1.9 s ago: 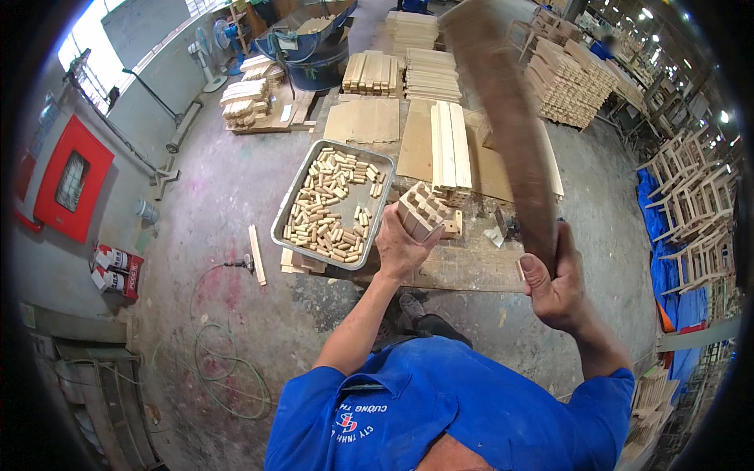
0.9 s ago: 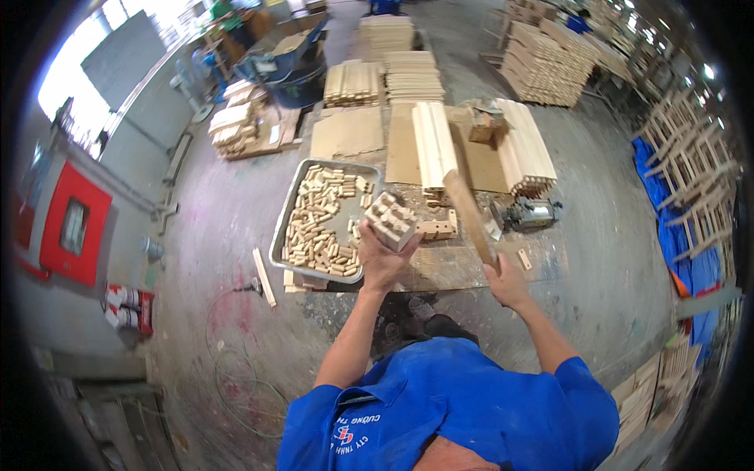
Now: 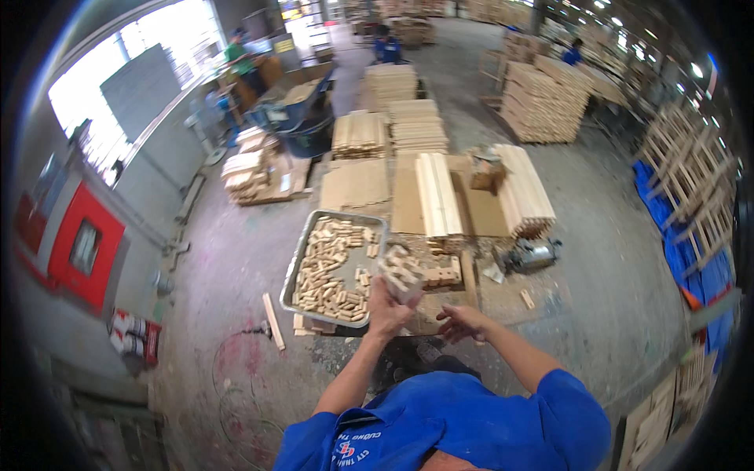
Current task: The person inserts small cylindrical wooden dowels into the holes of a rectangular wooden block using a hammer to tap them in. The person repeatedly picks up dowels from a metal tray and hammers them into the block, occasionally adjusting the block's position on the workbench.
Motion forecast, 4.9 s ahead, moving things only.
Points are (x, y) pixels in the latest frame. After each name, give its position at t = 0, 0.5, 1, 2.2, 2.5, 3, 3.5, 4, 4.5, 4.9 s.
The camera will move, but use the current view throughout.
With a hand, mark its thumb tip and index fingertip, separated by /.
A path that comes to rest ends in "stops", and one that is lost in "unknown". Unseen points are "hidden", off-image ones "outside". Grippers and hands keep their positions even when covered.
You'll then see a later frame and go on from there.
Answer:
bundle of wooden slats with dowelled ends: (403, 278) (466, 310) (517, 266) (522, 164) (519, 165) (523, 164) (520, 162) (523, 179) stops
left hand: (425, 294)/(400, 276) (482, 327)/(493, 309) (494, 298)/(497, 269) (530, 186)/(514, 183) (522, 186)/(515, 189) (526, 179)/(515, 181) (524, 180)/(511, 182) (435, 228)/(428, 231) (443, 229)/(434, 231) (445, 224)/(432, 226)
right hand: (441, 306)/(436, 319) (491, 290)/(470, 299) (533, 260)/(516, 259) (533, 183)/(530, 183) (533, 192)/(530, 188) (535, 197)/(533, 187) (535, 194)/(532, 187) (493, 221)/(489, 223) (453, 223)/(456, 232) (464, 212)/(457, 220)

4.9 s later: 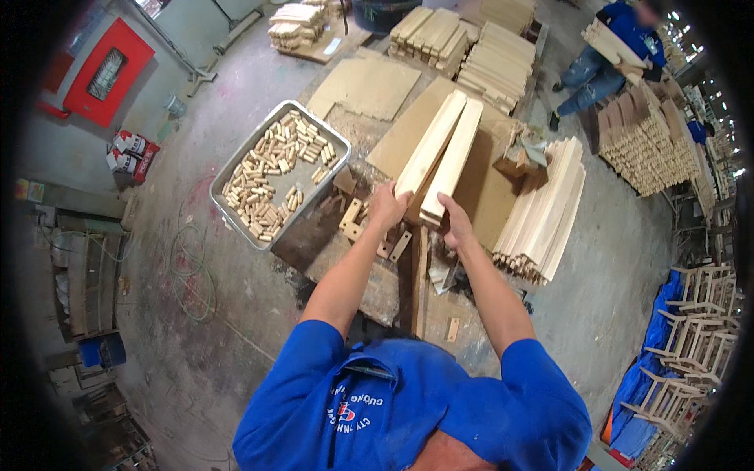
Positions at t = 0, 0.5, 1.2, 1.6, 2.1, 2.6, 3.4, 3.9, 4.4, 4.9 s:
bundle of wooden slats with drilled ends: (439, 155) (433, 228) (339, 274) (300, 254) (297, 270) (281, 269) (280, 257) (281, 255) (296, 247) (304, 246)
handful of small wooden dowels: hidden hidden hidden hidden hidden hidden (294, 177) (300, 180) (274, 193) (241, 235)
left hand: (410, 193)/(399, 185) (440, 264)/(459, 242) (338, 300)/(298, 264) (321, 274)/(280, 243) (315, 277)/(276, 248) (304, 278)/(265, 244) (301, 270)/(261, 237) (304, 270)/(264, 236) (313, 267)/(273, 234) (320, 262)/(276, 236)
right hand: (438, 194)/(430, 196) (466, 297)/(454, 280) (384, 318)/(351, 254) (323, 273)/(310, 244) (291, 195)/(296, 191) (286, 185)/(283, 169) (289, 182)/(285, 170) (289, 173)/(294, 173) (268, 197)/(269, 199) (252, 241)/(238, 233)

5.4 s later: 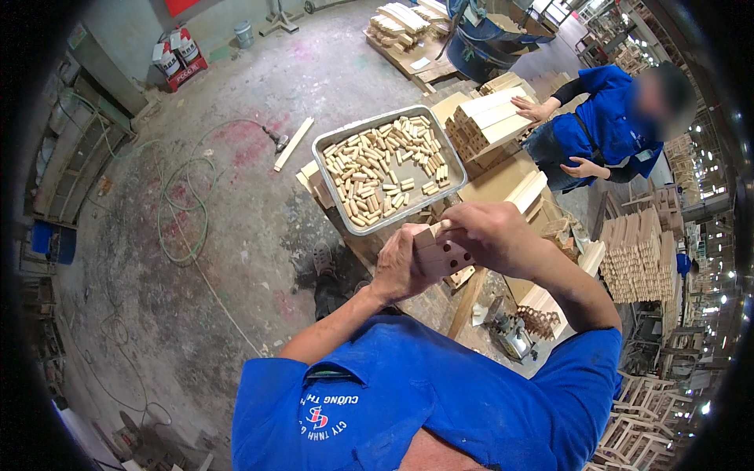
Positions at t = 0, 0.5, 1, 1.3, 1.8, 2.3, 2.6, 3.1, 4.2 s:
bundle of wooden slats with drilled ends: (442, 251) (440, 249) (438, 252) (440, 253) (439, 252) (435, 241) (431, 242) (436, 248) (424, 251)
handful of small wooden dowels: (448, 224) (477, 211) (458, 224) (455, 220) (453, 226) (470, 230) (445, 238) (445, 241) (424, 236)
left hand: (441, 266)/(424, 226) (438, 267)/(422, 226) (437, 269)/(422, 227) (439, 273)/(424, 228) (438, 272)/(422, 227) (436, 266)/(415, 223) (443, 261)/(416, 222) (446, 264)/(420, 224) (428, 258)/(409, 225)
right hand: (451, 231)/(451, 217) (476, 223)/(473, 207) (469, 233)/(466, 222) (472, 234)/(471, 223) (463, 232)/(466, 215) (476, 244)/(475, 228) (461, 252)/(456, 238) (455, 259)/(460, 248) (399, 192)/(398, 179)

